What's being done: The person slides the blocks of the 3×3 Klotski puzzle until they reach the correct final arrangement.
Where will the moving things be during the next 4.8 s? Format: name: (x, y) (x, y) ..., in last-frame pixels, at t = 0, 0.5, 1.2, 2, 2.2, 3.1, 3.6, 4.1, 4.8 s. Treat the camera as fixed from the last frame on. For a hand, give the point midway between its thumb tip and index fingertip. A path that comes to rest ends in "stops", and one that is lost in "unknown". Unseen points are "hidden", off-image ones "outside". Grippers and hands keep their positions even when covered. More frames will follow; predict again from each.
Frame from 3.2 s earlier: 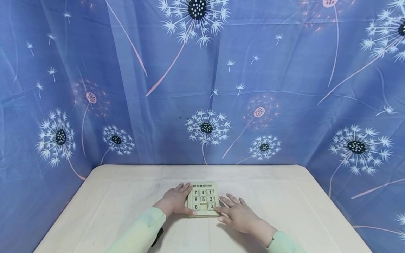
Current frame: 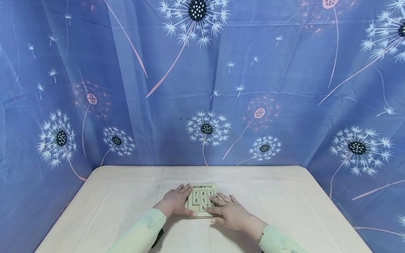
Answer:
right hand: (210, 216) (211, 216) (210, 210) (201, 205) (201, 206) (202, 212) (202, 215) (202, 206) (202, 200)

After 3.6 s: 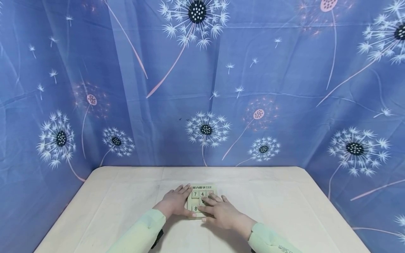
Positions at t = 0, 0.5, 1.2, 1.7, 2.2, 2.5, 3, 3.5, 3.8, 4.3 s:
right hand: (202, 215) (201, 207) (201, 200) (200, 200) (200, 202) (200, 203) (201, 205) unknown

